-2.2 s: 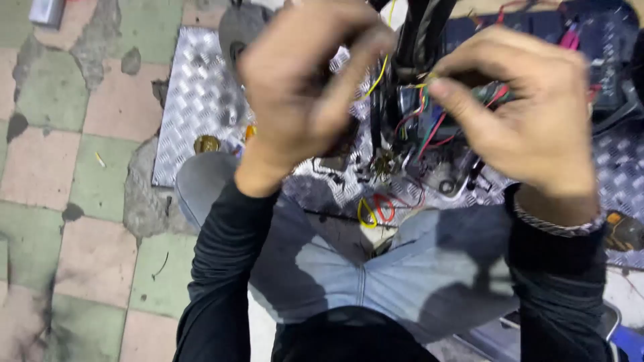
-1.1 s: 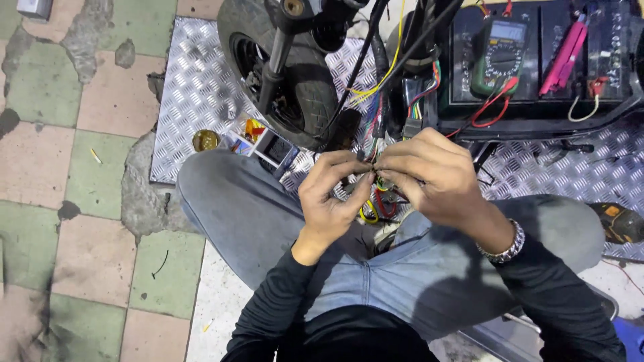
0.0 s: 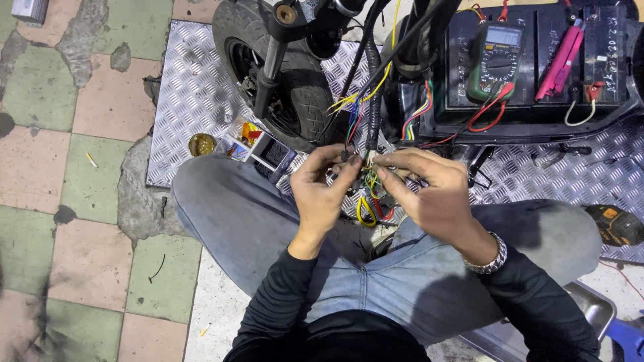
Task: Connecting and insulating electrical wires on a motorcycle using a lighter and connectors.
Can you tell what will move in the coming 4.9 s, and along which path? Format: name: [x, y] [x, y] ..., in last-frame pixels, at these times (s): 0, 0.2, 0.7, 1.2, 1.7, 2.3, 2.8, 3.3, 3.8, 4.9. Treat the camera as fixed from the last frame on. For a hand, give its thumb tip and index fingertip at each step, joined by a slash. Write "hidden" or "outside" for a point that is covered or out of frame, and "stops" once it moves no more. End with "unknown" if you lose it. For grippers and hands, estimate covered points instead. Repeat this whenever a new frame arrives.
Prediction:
multicolored wiring harness with connectors: [370, 173] [369, 174] [371, 175] [369, 174] [367, 172] [395, 167] [396, 167] [387, 166] [377, 168] [356, 164]
left hand: [361, 164]/[351, 152] [358, 169]/[352, 142] [361, 182]/[364, 178] [363, 177]/[351, 161] [359, 167]/[352, 172] [336, 161]/[337, 148] [379, 214]/[386, 169] [375, 190]/[367, 175] [356, 161]/[350, 121] [336, 139]/[329, 108]
right hand: [380, 169]/[378, 166] [376, 178]/[374, 172] [377, 168]/[374, 166] [370, 172]/[371, 167] [372, 174]/[374, 164] [417, 176]/[422, 153] [419, 171]/[429, 151] [413, 168]/[424, 151] [402, 162]/[410, 142] [365, 108]/[365, 114]

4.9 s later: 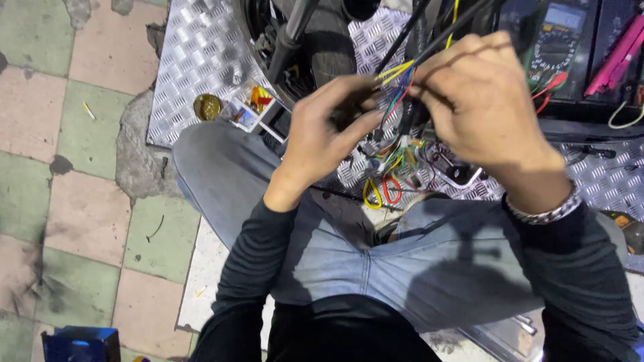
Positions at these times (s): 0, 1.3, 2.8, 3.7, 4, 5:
multicolored wiring harness with connectors: [401, 153] [414, 152] [387, 157] [428, 141] [423, 150] [450, 155]
long yellow wire: [454, 20] [454, 20] [454, 20] outside [455, 5] [509, 4]
left hand: [379, 120]/[377, 82] [403, 140]/[417, 122] [386, 119]/[391, 112] [387, 110]/[380, 85] [399, 110]/[405, 106] [410, 106]/[420, 101]
right hand: [419, 85]/[419, 93] [515, 136]/[517, 116] [418, 119]/[415, 104] [424, 80]/[420, 65] [419, 99]/[413, 82] [472, 84]/[463, 76]

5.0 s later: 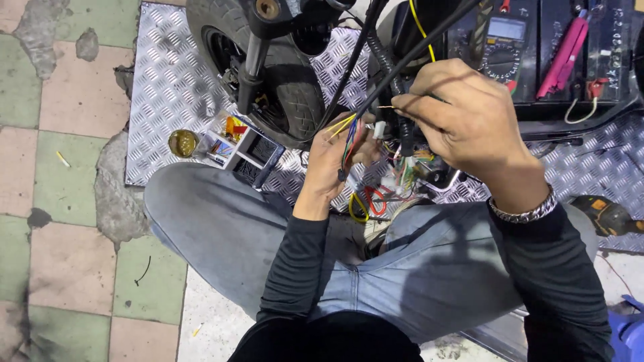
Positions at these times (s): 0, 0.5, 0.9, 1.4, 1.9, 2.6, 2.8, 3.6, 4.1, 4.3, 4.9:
multicolored wiring harness with connectors: [404, 169] [392, 178] [380, 180] [374, 180] [375, 176] [375, 175] [374, 170] [382, 169] [381, 174] stops
long yellow wire: [423, 32] [405, 43] [386, 39] [379, 38] [373, 38] [370, 37] [365, 45] [399, 96] stops
left hand: [359, 127]/[370, 120] [340, 130]/[354, 128] [342, 120]/[354, 127] [343, 119]/[355, 122] [341, 120]/[354, 120] [346, 121]/[353, 116] [350, 120]/[353, 113] [375, 198]/[367, 178] [377, 192]/[374, 175] [374, 182]/[373, 176] [370, 171]/[362, 168]
right hand: [408, 105]/[396, 100] [395, 111]/[395, 116] [378, 116]/[377, 116] [375, 117]/[371, 110] [370, 116]/[369, 106] [370, 117]/[372, 117] [373, 112]/[368, 115] [406, 184]/[390, 174] [384, 172]/[383, 171] [386, 170]/[382, 160] [382, 171]/[385, 166]

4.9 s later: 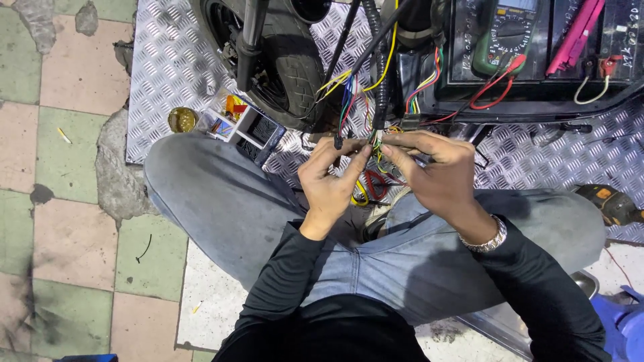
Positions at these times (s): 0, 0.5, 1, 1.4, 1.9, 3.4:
multicolored wiring harness with connectors: [376, 149] [375, 147] [374, 147] [376, 148] [376, 148] [387, 140]
left hand: [369, 147]/[361, 143] [367, 147]/[357, 134] [357, 148]/[354, 145] [324, 145]/[327, 141] [375, 148]/[371, 145] [221, 162]/[246, 188]
right hand: [382, 145]/[385, 140] [383, 145]/[385, 139] [383, 151]/[381, 146] [384, 148]/[384, 142] [378, 154]/[382, 141] [478, 157]/[483, 148]

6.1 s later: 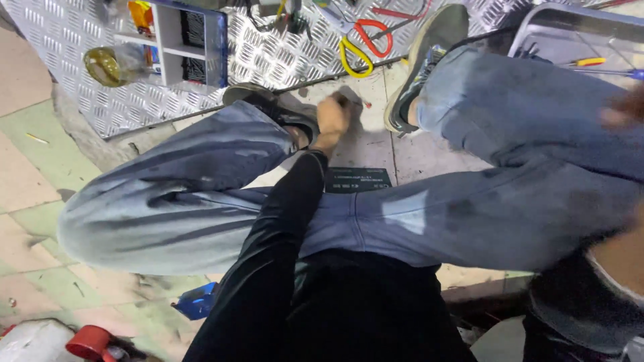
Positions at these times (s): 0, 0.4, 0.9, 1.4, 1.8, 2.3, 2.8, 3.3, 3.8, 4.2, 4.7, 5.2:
short thin black wire: [352, 102] [387, 142] [347, 136] outside outside outside outside outside outside outside outside outside
left hand: [348, 105]/[343, 100] [348, 118]/[355, 113] [325, 126]/[320, 114] [308, 17]/outside [305, 6]/outside [317, 4]/outside outside [303, 3]/outside outside [303, 5]/outside [306, 14]/outside outside

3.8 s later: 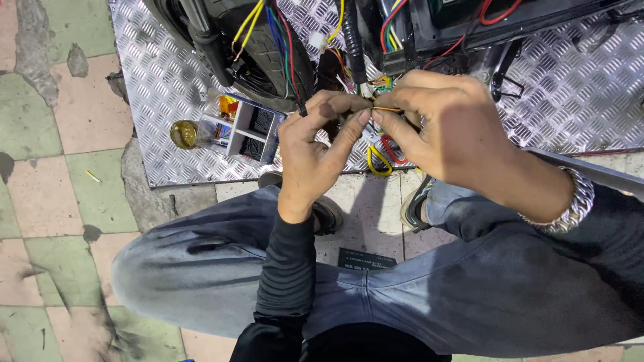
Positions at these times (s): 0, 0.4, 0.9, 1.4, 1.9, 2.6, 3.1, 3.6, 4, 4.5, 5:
multicolored wiring harness with connectors: [369, 96] [361, 92] [360, 95] [361, 93] [363, 93] [359, 96] [360, 96] [359, 94] [351, 94] [357, 100] [362, 104]
short thin black wire: [386, 110] [377, 106] [377, 106] [378, 103] [379, 103] [377, 101] [374, 99] [376, 97] [369, 101] [377, 105] [378, 118]
left hand: [367, 119]/[363, 107] [367, 123]/[365, 105] [368, 128]/[364, 106] [366, 120]/[365, 103] [369, 122]/[366, 98] [368, 120]/[365, 102] [368, 123]/[364, 109] [373, 127]/[374, 106] [361, 126]/[359, 111] [362, 144]/[361, 124] [362, 141]/[360, 122]
right hand: [382, 119]/[379, 105] [390, 110]/[388, 101] [387, 118]/[381, 111] [393, 121]/[379, 111] [393, 120]/[383, 105] [392, 116]/[381, 105] [390, 112]/[384, 104] [396, 112]/[394, 109] [396, 118]/[378, 111] [386, 125]/[377, 122] [388, 130]/[374, 124]

